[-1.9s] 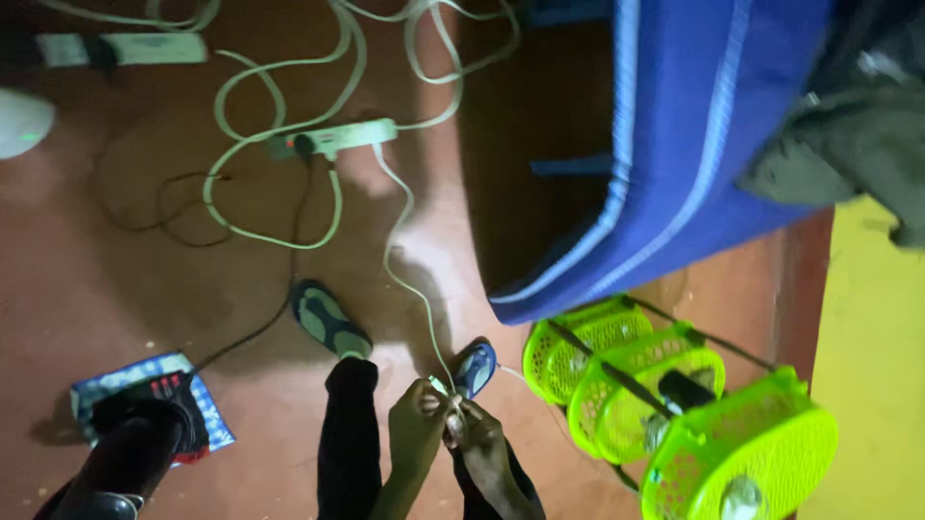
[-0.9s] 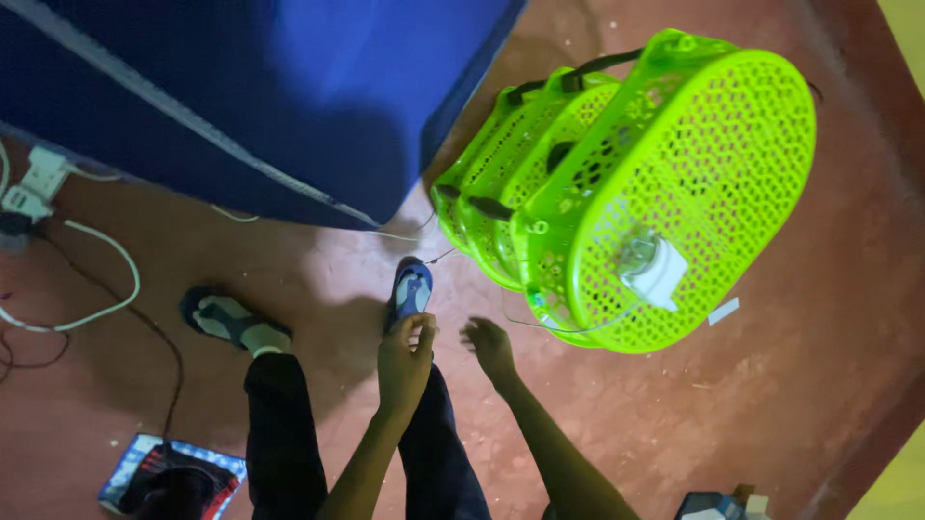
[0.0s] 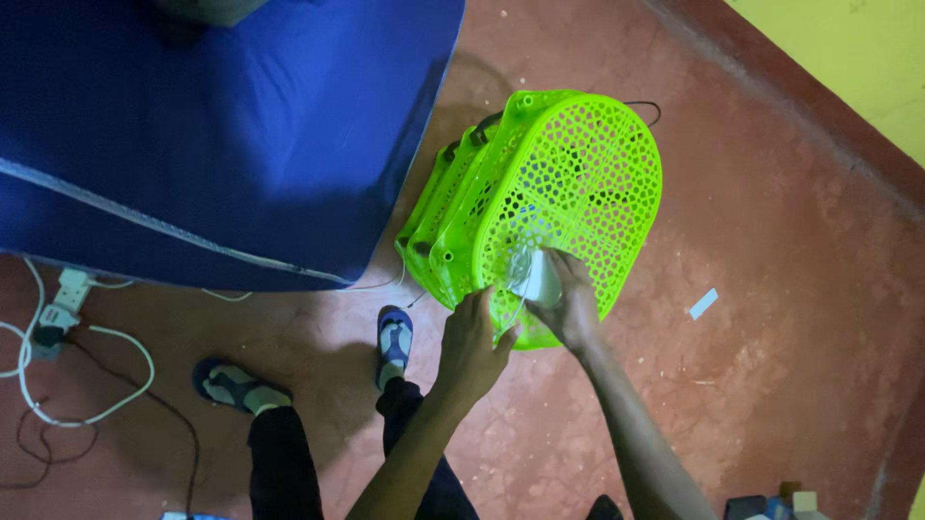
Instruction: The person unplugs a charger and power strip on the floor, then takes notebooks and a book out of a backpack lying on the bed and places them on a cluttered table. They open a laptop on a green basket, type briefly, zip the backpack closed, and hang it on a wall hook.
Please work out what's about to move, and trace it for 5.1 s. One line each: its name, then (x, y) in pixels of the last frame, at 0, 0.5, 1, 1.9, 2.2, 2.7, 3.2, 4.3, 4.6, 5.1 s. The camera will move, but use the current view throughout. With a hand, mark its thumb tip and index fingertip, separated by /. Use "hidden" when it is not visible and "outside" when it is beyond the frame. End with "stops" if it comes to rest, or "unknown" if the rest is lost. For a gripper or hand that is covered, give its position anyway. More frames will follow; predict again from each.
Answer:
white laptop charger with cord: (536, 276) (460, 330) (410, 415) outside outside hidden hidden hidden hidden hidden
left hand: (514, 327)/(491, 290) (456, 354)/(437, 354) (365, 439)/(348, 416) outside outside unknown
right hand: (525, 305)/(542, 249) (466, 359)/(464, 296) (435, 431)/(389, 383) outside unknown

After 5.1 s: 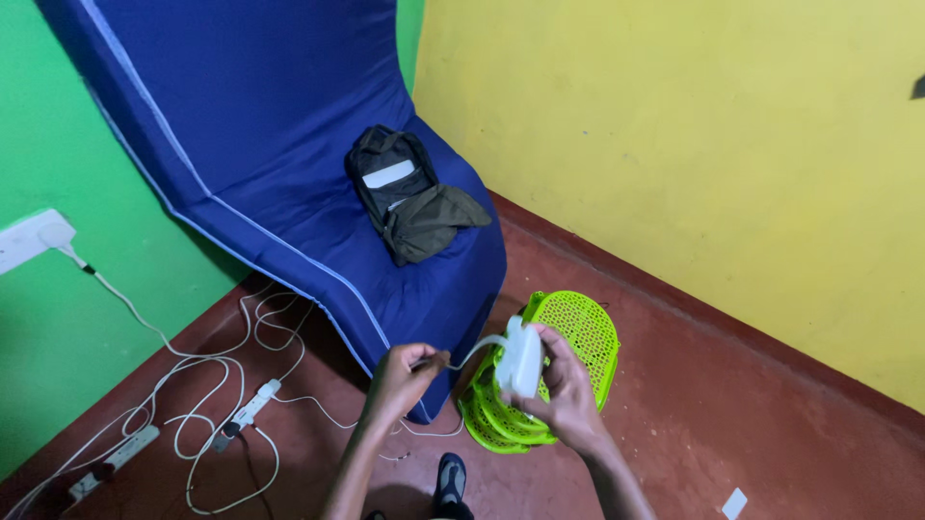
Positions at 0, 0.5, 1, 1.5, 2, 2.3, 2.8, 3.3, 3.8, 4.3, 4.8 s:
white laptop charger with cord: (520, 361) (500, 357) (494, 350) (492, 348) (460, 379) (465, 384) (455, 386) (457, 423) (479, 444) (527, 413) (621, 428)
left hand: (447, 354)/(448, 359) (464, 345)/(465, 332) (470, 363)/(469, 340) (459, 355)/(468, 336) (451, 340)/(451, 327) (453, 347)/(461, 341) (455, 372)/(445, 348) (458, 407)/(453, 393) (495, 467)/(488, 414) (542, 417)/(534, 412) (634, 432)/(619, 431)
right hand: (504, 401)/(526, 329) (481, 388)/(507, 324) (470, 380)/(492, 322) (467, 375)/(492, 315) (444, 410)/(470, 346) (450, 419)/(473, 347) (443, 427)/(476, 329) (454, 450)/(470, 392) (483, 433)/(480, 416) (548, 410)/(526, 410) (646, 408)/(640, 406)

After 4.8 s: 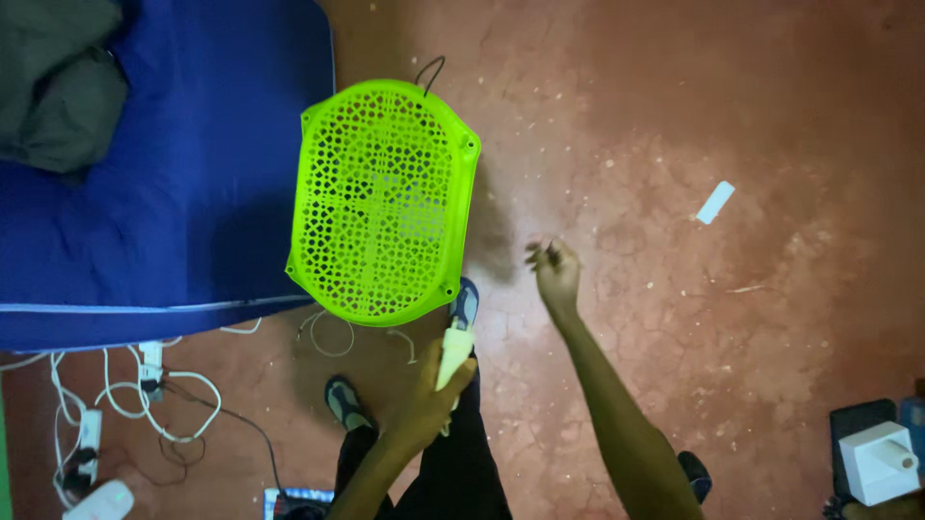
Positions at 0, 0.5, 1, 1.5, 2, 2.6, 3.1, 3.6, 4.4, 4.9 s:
white laptop charger with cord: (455, 355) (478, 285) (462, 285) (454, 288) (444, 295) (375, 363) (185, 490) outside (83, 399) (114, 373)
blue screwdriver: hidden hidden hidden hidden hidden (507, 271) (350, 376) (204, 410) (185, 329) (170, 319)
left hand: (470, 366)/(461, 350) (494, 286)/(476, 271) (476, 283)/(460, 272) (468, 286)/(453, 276) (458, 294)/(447, 285) (386, 362)/(388, 350) (201, 496)/(204, 478) outside (73, 396)/(91, 389) (91, 368)/(107, 366)
right hand: (537, 240)/(529, 238) (440, 206)/(432, 198) (412, 215)/(405, 210) (413, 214)/(406, 209) (411, 215)/(406, 209) (502, 265)/(507, 268) (326, 378)/(327, 373) (195, 426)/(207, 428) (185, 342)/(200, 342) (174, 333)/(176, 324)

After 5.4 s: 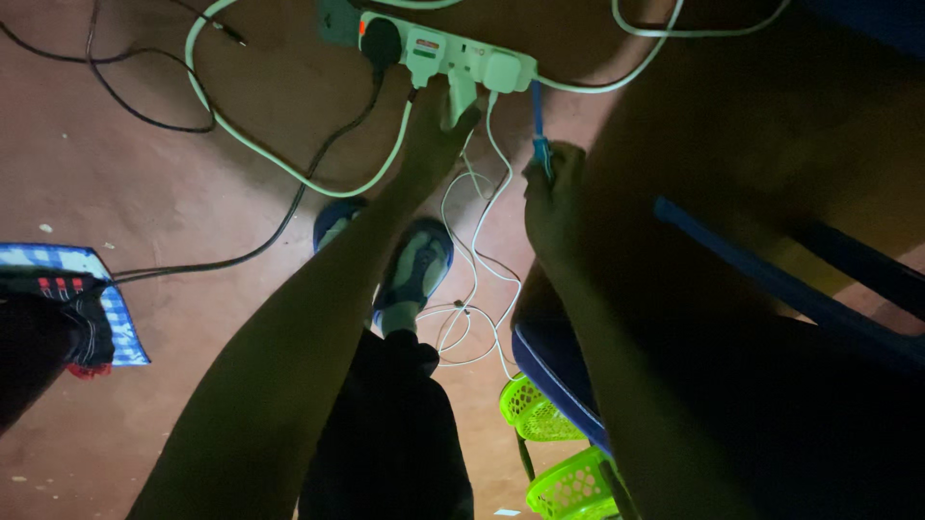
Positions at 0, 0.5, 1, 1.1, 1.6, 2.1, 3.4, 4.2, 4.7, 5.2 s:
white laptop charger with cord: (461, 95) (468, 88) (467, 85) (468, 85) (473, 71) (466, 76) (483, 151) (433, 140) (459, 220) (534, 427)
blue screwdriver: (539, 133) (507, 82) (489, 58) (478, 51) (479, 18) (551, 61) (449, 293) (406, 331) (379, 379) outside
left hand: (501, 81)/(478, 48) (501, 81)/(471, 63) (499, 61)/(465, 55) (498, 65)/(473, 57) (502, 53)/(469, 60) (498, 58)/(465, 64) (477, 314)/(464, 303) (420, 350)/(402, 349) (395, 392)/(379, 388) outside
right hand: (533, 151)/(538, 137) (509, 87)/(515, 55) (491, 75)/(491, 55) (477, 58)/(474, 19) (440, 27)/(440, 8) (549, 75)/(551, 71) (502, 353)/(500, 347) (457, 321)/(478, 319) (448, 399)/(451, 397) outside/(428, 510)

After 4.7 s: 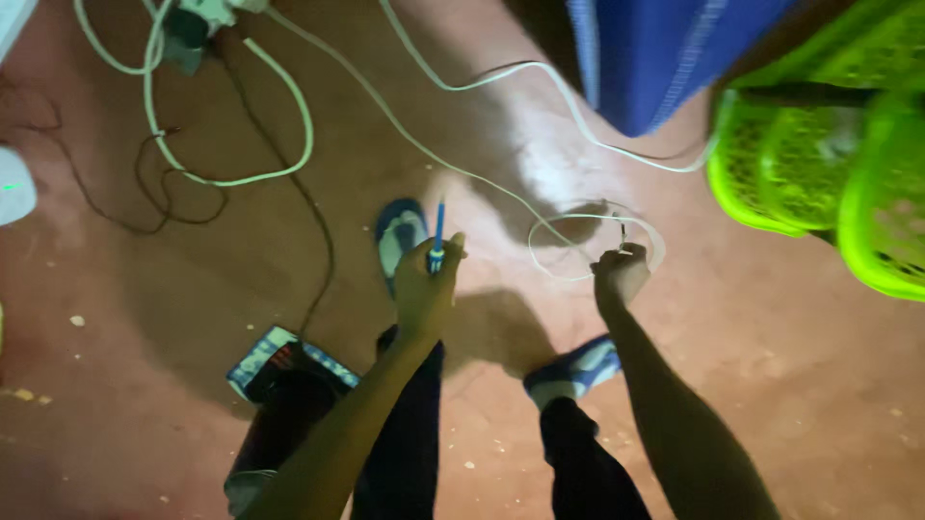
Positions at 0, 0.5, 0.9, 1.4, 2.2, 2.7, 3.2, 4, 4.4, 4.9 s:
white laptop charger with cord: (249, 4) (322, 5) hidden hidden hidden hidden hidden hidden outside outside
blue screwdriver: (438, 240) (605, 360) outside outside outside outside outside outside outside outside
left hand: (460, 238)/(459, 254) (642, 377)/(623, 382) outside outside outside outside outside outside outside outside
right hand: (614, 234)/(619, 231) (714, 383)/(682, 360) outside outside outside outside outside outside outside outside

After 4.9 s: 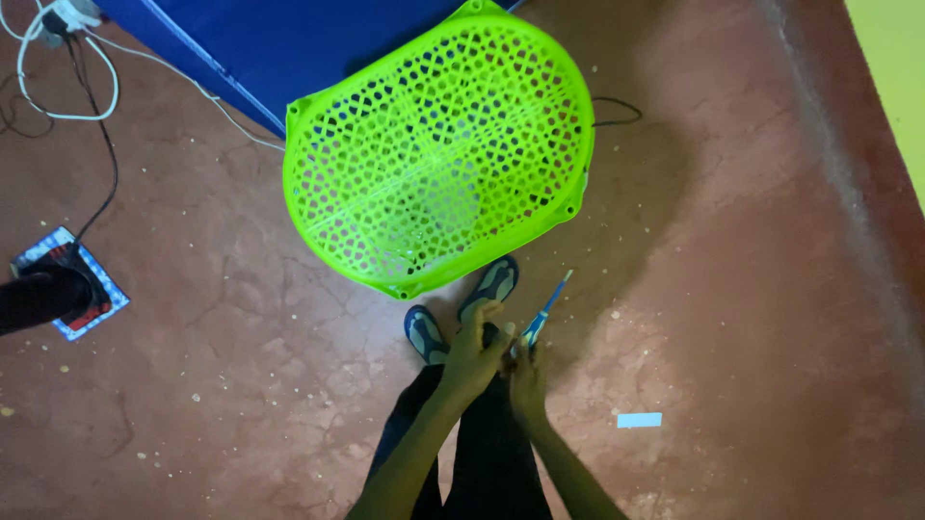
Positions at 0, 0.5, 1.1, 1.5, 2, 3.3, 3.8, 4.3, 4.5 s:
left hand: (508, 329)/(496, 306) (460, 353)/(449, 333) (401, 349)/(402, 336) (392, 361)/(396, 352) (388, 361)/(392, 351) (489, 228)/(476, 236) outside outside unknown
right hand: (519, 332)/(511, 331) (458, 273)/(467, 256) (422, 254)/(430, 247) (420, 255)/(427, 253) (413, 245)/(419, 249) (612, 200)/(548, 165) outside unknown

